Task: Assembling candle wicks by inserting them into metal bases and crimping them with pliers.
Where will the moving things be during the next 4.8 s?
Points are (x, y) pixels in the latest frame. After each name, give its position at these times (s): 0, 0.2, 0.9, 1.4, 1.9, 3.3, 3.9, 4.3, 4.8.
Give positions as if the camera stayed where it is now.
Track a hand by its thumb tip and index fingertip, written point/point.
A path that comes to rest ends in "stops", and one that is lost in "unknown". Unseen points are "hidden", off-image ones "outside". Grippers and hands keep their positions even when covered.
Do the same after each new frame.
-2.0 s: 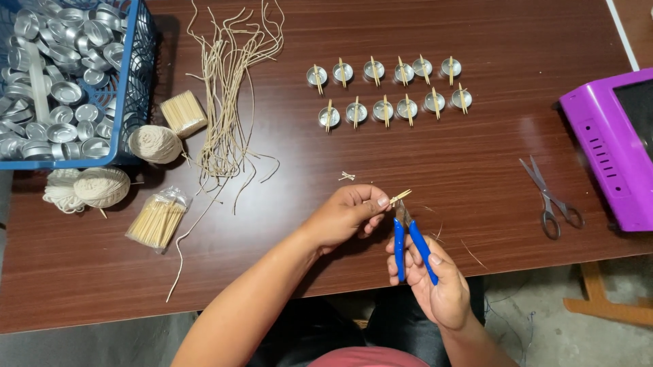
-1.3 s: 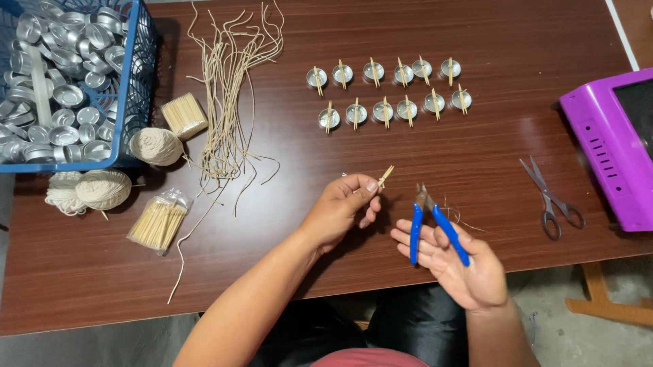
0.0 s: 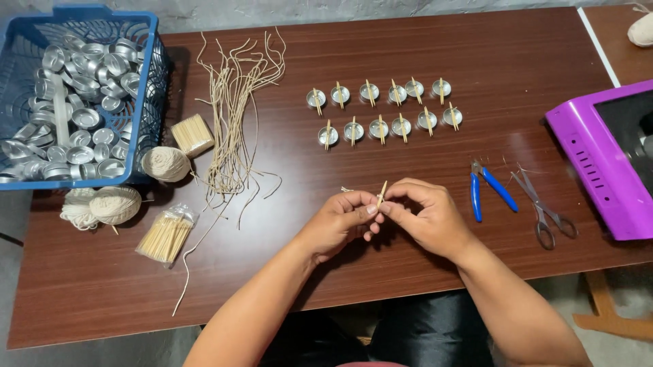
toothpick holder with wick: (381, 198) (384, 196) (387, 196) (386, 196) (380, 188) (378, 190) (413, 166) (400, 194) (433, 161)
aluminum tealight cup: hidden hidden hidden hidden hidden (109, 105) (399, 197) stops
left hand: (377, 206)/(383, 207) (378, 207)/(383, 209) (381, 208)/(383, 207) (379, 204)/(381, 197) (360, 189)/(361, 188) (101, 102)/(98, 101) (391, 192)/(389, 186) (384, 212)/(379, 170) (400, 212)/(410, 178)
right hand: (384, 204)/(381, 199) (382, 198)/(382, 205) (403, 185)/(393, 182) (394, 187)/(391, 191) (398, 185)/(394, 191) (396, 188)/(395, 196) (430, 169)/(425, 170) (413, 189)/(409, 190) (452, 166)/(447, 165)

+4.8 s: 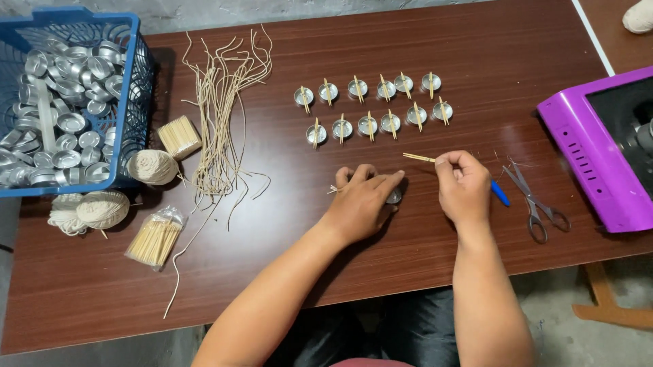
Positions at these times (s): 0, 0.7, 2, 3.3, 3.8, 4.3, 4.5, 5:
toothpick holder with wick: (421, 158) (397, 170) stops
aluminum tealight cup: (393, 196) (386, 199) (385, 191) stops
left hand: (390, 210)/(399, 176) (400, 212)/(396, 174) (381, 190)/(387, 182) (375, 188)/(383, 182) stops
right hand: (441, 162)/(436, 161) (393, 194)/(394, 183) (390, 189)/(391, 183) (383, 191)/(388, 178) (396, 190)/(395, 188) (390, 192)/(393, 190) stops

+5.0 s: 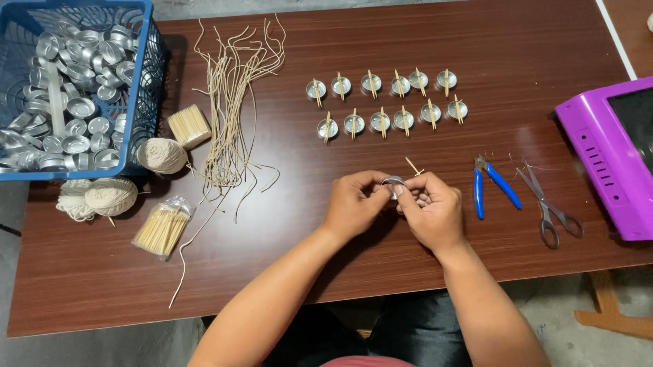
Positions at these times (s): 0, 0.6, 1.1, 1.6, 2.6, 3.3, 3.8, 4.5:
aluminum tealight cup: (393, 186) (390, 184) (387, 187) (385, 189) (384, 188) (391, 188) (394, 185) (368, 161)
left hand: (388, 188)/(394, 182) (394, 189)/(393, 181) (384, 181)/(393, 173) (380, 182)/(392, 178) (384, 185)/(392, 183) (392, 185)/(399, 172) (387, 173)/(403, 168) (355, 151)/(369, 144)
right hand: (402, 189)/(403, 187) (400, 182)/(397, 181) (397, 187)/(394, 187) (391, 192)/(390, 188) (394, 192)/(390, 188) (386, 196)/(393, 171) (386, 199)/(398, 167) (428, 185)/(429, 181)

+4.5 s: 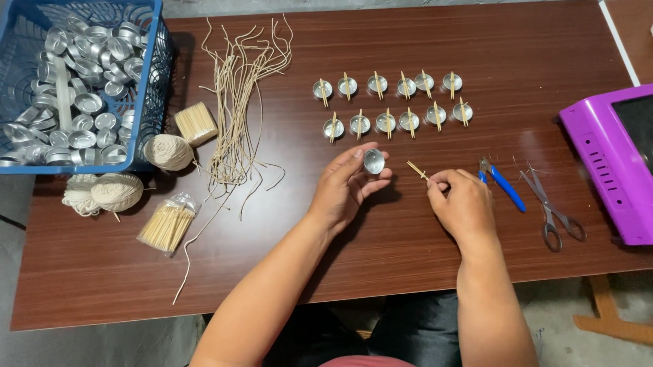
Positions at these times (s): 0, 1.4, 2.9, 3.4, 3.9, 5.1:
toothpick holder with wick: (421, 173) (402, 173) (399, 198) (470, 70) (450, 48) (440, 53)
aluminum tealight cup: (373, 161) (399, 179) (399, 197) (466, 70) (444, 53) (435, 59)
left hand: (361, 151)/(374, 144) (389, 169)/(402, 162) (391, 168)/(405, 181) (384, 165)/(404, 182) (393, 178)/(407, 190) (392, 175)/(404, 186)
right hand: (432, 186)/(433, 182) (404, 185)/(404, 194) (397, 211)/(404, 177) (464, 84)/(480, 56) (444, 66)/(452, 38) (454, 62)/(452, 57)

